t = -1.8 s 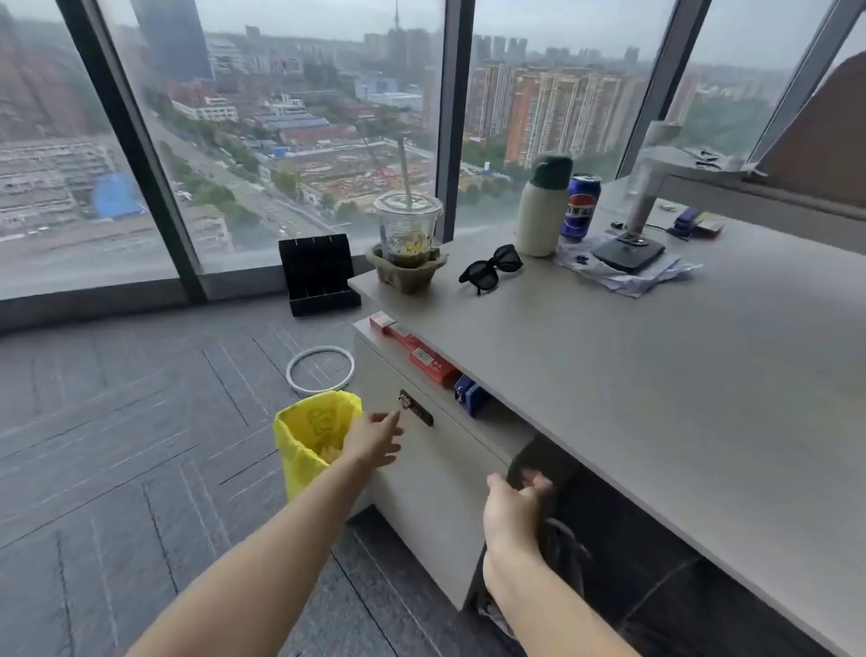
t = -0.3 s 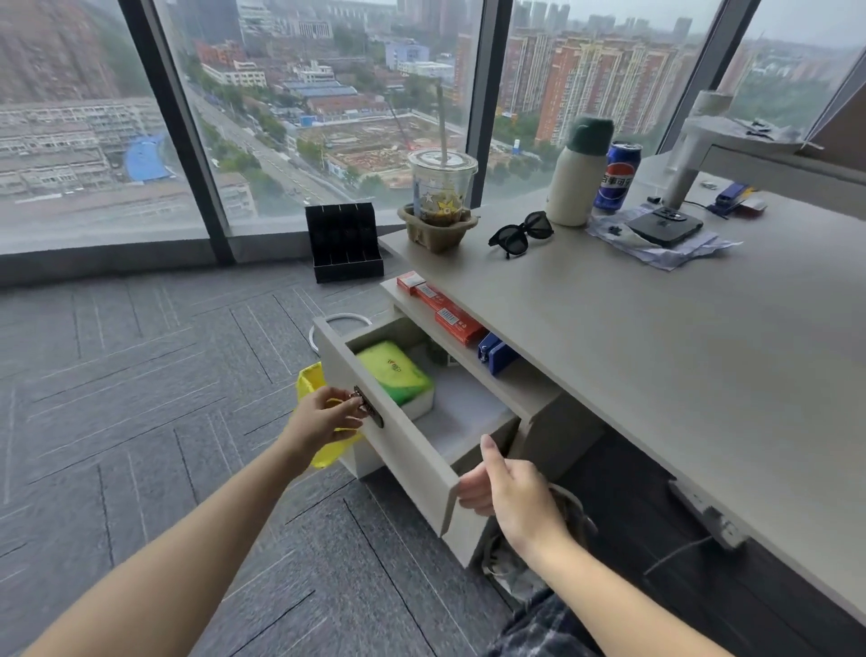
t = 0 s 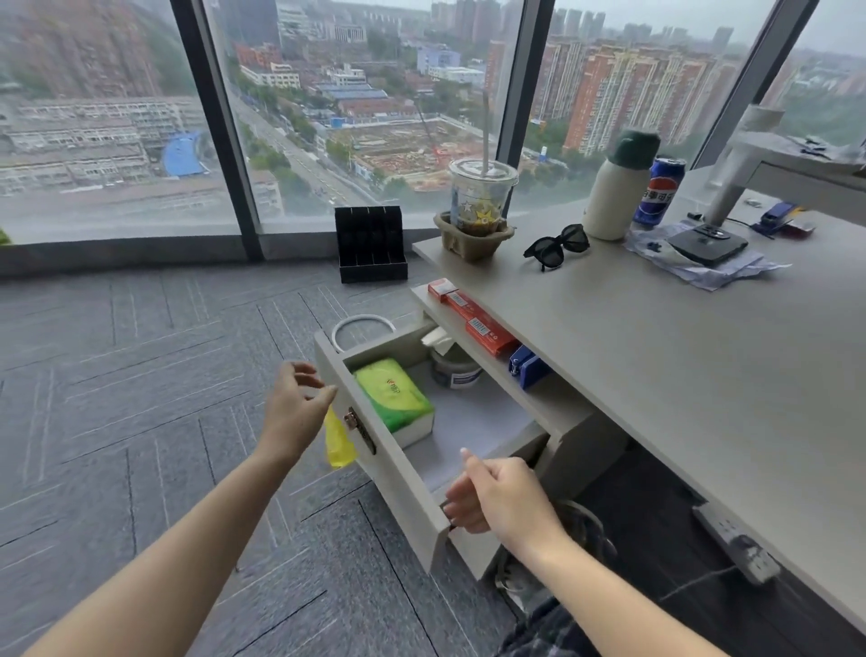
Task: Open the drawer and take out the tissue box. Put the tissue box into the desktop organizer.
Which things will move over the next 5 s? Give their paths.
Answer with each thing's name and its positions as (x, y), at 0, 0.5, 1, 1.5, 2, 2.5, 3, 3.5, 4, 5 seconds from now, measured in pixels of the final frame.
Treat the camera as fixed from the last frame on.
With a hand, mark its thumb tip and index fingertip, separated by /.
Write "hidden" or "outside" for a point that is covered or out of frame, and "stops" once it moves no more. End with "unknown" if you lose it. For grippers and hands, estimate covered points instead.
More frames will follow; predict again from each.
light grey drawer: (380, 447) (383, 458) (383, 458) (383, 458) (382, 452) (433, 417) (483, 386) (528, 392) hidden hidden
green tissue pack: (394, 400) (398, 390) (407, 387) (424, 337) (484, 314) (576, 299) (686, 314) outside outside outside
left hand: (337, 383)/(320, 371) (401, 389)/(393, 347) (407, 396)/(394, 348) (412, 347)/(396, 291) (394, 402)/(363, 363) (432, 390)/(402, 363) (484, 379)/(487, 352) (801, 356)/(819, 233) outside outside
right hand: (463, 446)/(450, 495) (419, 406)/(423, 419) (401, 416)/(418, 424) (427, 371)/(449, 361) (489, 368)/(518, 325) (566, 360)/(608, 314) (670, 369)/(722, 326) outside outside outside

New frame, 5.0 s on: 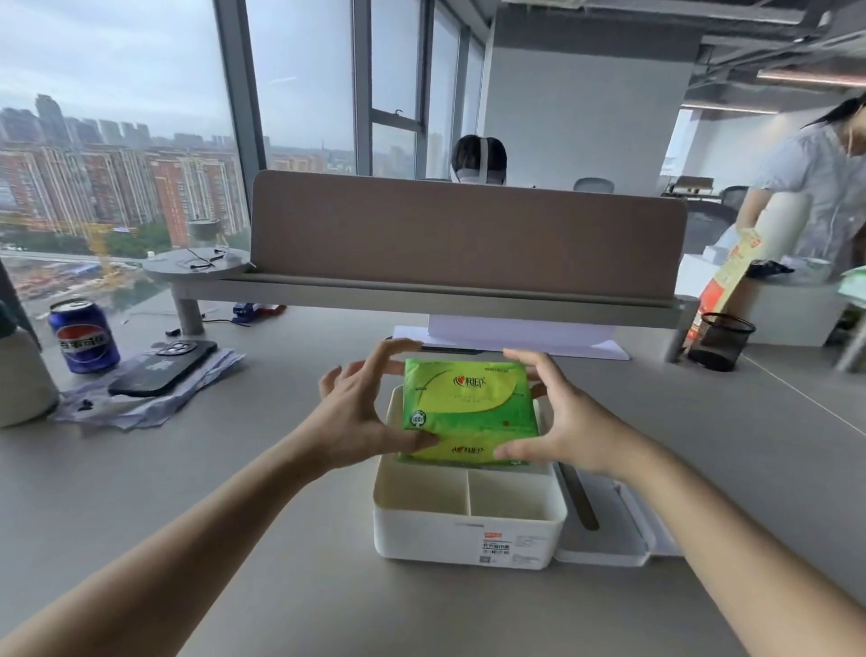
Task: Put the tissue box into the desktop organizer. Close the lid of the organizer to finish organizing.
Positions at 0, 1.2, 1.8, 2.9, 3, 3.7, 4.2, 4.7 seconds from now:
green tissue pack: (467, 409) (465, 430) stops
white slotted organizer lid: (606, 512) (606, 512) (620, 496) (713, 392) (678, 376) (499, 278) (462, 343) (466, 408)
left hand: (432, 435)/(419, 346) (519, 395)/(509, 348) (658, 578)/(657, 535) (674, 427)/(647, 417) (628, 400)/(607, 398) (437, 307)/(422, 280) (416, 389)/(378, 287) (414, 478)/(403, 383)
right hand: (492, 457)/(502, 359) (555, 397)/(547, 367) (691, 532)/(703, 520) (848, 412)/(833, 419) (802, 391)/(792, 394) (615, 291)/(598, 293) (533, 369)/(537, 365) (520, 472)/(519, 458)

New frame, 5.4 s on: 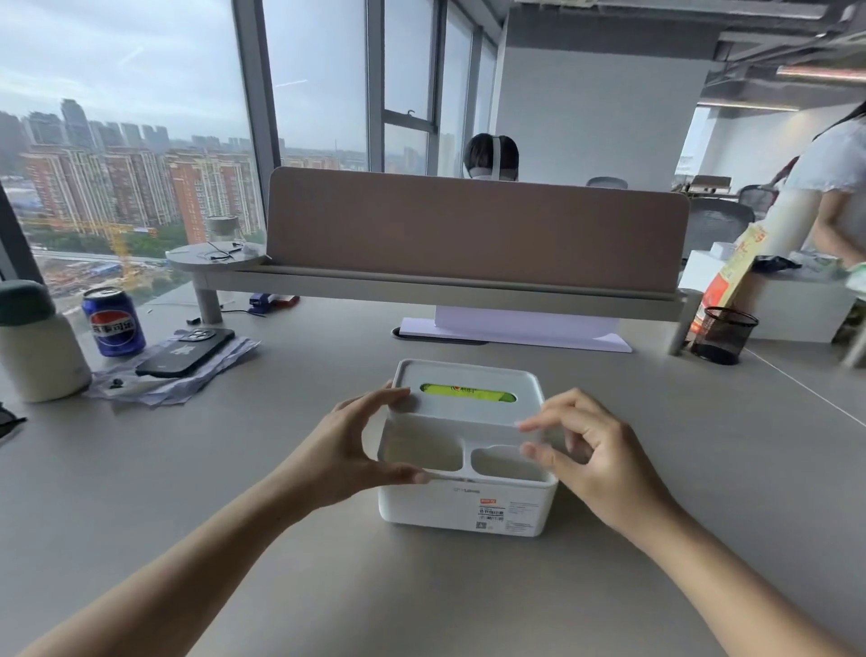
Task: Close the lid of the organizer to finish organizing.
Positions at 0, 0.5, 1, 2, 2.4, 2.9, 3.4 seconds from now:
left hand: (426, 474)/(412, 389) (423, 426)/(412, 364) (426, 418)/(414, 359) (426, 424)/(429, 366) (416, 429)/(411, 374) (412, 448)/(418, 388) (424, 454)/(417, 387)
right hand: (520, 450)/(515, 429) (508, 434)/(513, 367) (507, 430)/(514, 365) (505, 430)/(499, 367) (506, 443)/(510, 377) (502, 464)/(504, 401) (503, 467)/(511, 389)

